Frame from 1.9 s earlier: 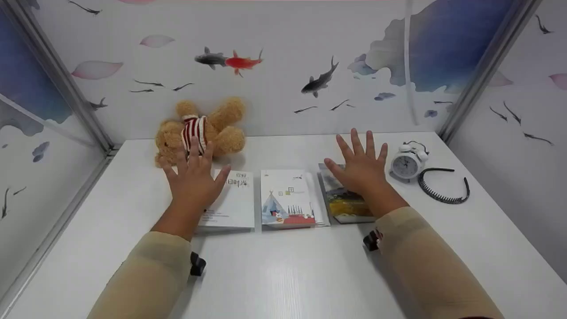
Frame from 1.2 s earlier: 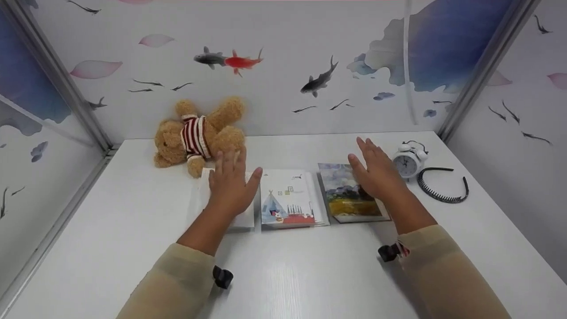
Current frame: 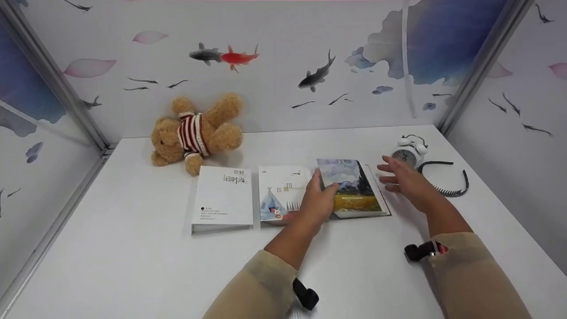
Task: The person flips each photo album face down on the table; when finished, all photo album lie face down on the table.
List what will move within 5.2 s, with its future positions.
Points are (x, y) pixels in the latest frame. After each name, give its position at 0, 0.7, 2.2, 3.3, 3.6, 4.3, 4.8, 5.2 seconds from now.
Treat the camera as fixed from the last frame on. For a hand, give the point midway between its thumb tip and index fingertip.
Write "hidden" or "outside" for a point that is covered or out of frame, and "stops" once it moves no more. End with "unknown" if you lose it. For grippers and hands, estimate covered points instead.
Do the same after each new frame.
landscape painting photo album: (351, 187) (350, 183) (350, 175) (360, 184) stops
left hand: (329, 175) (335, 185) (348, 177) (357, 200) (358, 200) (333, 181) (273, 170) (267, 175)
right hand: (388, 159) (375, 171) (362, 156) (379, 168) (379, 174) (353, 168) (318, 161) (309, 170)

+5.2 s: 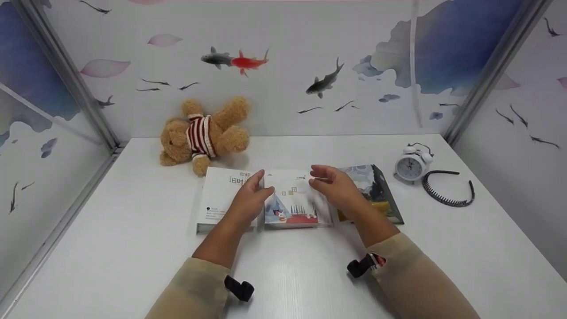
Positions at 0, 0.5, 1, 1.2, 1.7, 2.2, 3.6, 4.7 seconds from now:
teepee illustration photo album: (292, 198) (293, 197) (295, 194) (294, 191) (293, 189) (293, 185) (298, 189) (294, 194)
left hand: (273, 178) (273, 185) (277, 181) (278, 176) (280, 172) (291, 173) (301, 200) (298, 207)
right hand: (314, 175) (310, 185) (306, 186) (306, 185) (300, 184) (300, 170) (314, 173) (314, 184)

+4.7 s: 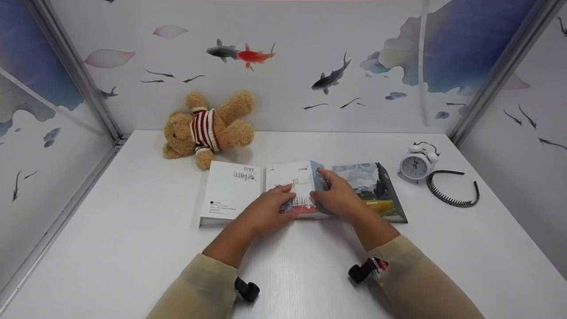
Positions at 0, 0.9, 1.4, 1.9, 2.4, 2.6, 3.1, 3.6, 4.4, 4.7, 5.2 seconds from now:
left hand: (301, 204) (266, 169) (202, 173) (214, 189) (211, 193) (210, 191) (209, 178) (223, 177) (226, 192) (226, 196) (219, 199)
right hand: (318, 181) (296, 173) (256, 170) (251, 178) (244, 185) (243, 186) (241, 178) (238, 171) (250, 171) (251, 173) (251, 178)

